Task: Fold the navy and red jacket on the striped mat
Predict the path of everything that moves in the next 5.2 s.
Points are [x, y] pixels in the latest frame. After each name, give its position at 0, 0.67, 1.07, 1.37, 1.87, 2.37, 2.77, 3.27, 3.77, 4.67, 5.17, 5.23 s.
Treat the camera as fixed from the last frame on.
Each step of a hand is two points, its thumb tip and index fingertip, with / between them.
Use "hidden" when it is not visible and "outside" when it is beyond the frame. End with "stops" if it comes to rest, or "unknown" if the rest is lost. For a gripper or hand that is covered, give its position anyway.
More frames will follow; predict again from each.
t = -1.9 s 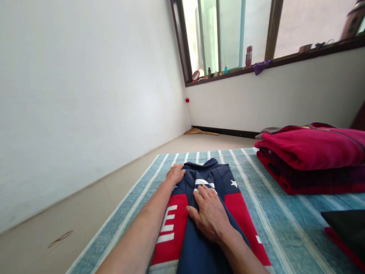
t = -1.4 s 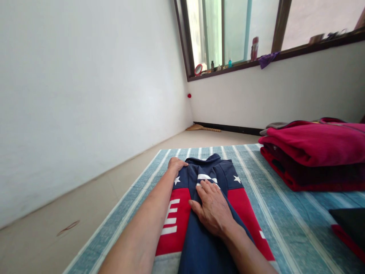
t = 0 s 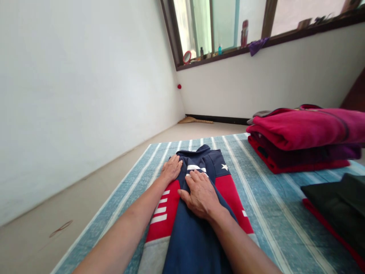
navy, red and grey jacket: [197, 234] [194, 227] [193, 229] [199, 232] [199, 241] [202, 243] [201, 248] [202, 268] [201, 271] [201, 272] [202, 266] [204, 269]
left hand: [180, 162]/[180, 157] [184, 164]/[179, 158] [183, 163]/[179, 157] [203, 270]/[200, 222] outside outside outside outside/[234, 273] outside/[231, 269] outside outside outside
right hand: [178, 191]/[184, 180] [177, 189]/[183, 178] [177, 189]/[184, 176] [180, 188]/[185, 179] [181, 192]/[187, 185] [182, 191]/[189, 186] [179, 210]/[188, 192] [210, 249]/[210, 229] outside outside/[257, 261] [274, 263]/[260, 249] [275, 264]/[260, 249]

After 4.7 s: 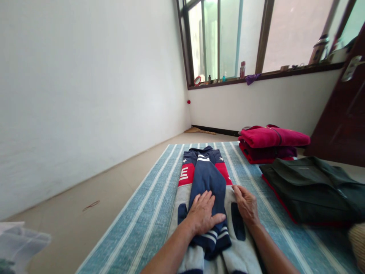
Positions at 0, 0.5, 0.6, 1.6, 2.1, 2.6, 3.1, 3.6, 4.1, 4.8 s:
left hand: [224, 216]/[215, 197] [224, 214]/[215, 196] [224, 214]/[215, 195] [212, 224]/[214, 203] [207, 251]/[215, 206] [206, 245]/[215, 206] [205, 239]/[212, 204] [207, 240]/[213, 203] [210, 251]/[215, 207] [200, 234]/[211, 214]
right hand: [234, 186]/[230, 190] [236, 187]/[233, 189] [237, 187]/[233, 189] [237, 187]/[233, 188] [237, 188]/[233, 188] [238, 188]/[233, 189] [232, 191]/[229, 188] [217, 223]/[204, 219] [219, 224]/[211, 227] [221, 224]/[208, 218]

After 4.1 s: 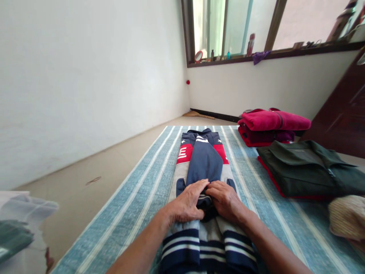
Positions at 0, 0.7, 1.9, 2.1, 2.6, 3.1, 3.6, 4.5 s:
left hand: [203, 216]/[209, 182] [195, 203]/[205, 188] [194, 207]/[206, 190] [198, 213]/[205, 191] [206, 183]/[206, 174] [209, 187]/[206, 177] [206, 187]/[205, 178] [211, 163]/[207, 155]
right hand: [213, 195]/[205, 198] [214, 195]/[203, 190] [216, 196]/[204, 193] [216, 199]/[204, 194] [217, 205]/[204, 196] [213, 190]/[209, 186] [211, 187]/[208, 187] [210, 189]/[209, 182]

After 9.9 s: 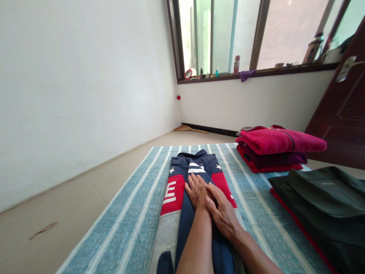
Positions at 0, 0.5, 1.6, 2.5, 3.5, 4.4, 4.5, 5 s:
left hand: [207, 184]/[197, 175] [207, 184]/[197, 175] [207, 183]/[197, 176] [208, 183]/[197, 175] [209, 242]/[199, 217] [210, 258]/[208, 236] [210, 259]/[208, 237] [208, 256]/[206, 235]
right hand: [206, 199]/[205, 186] [206, 199]/[205, 186] [207, 199]/[205, 186] [207, 204]/[205, 189] outside outside outside outside

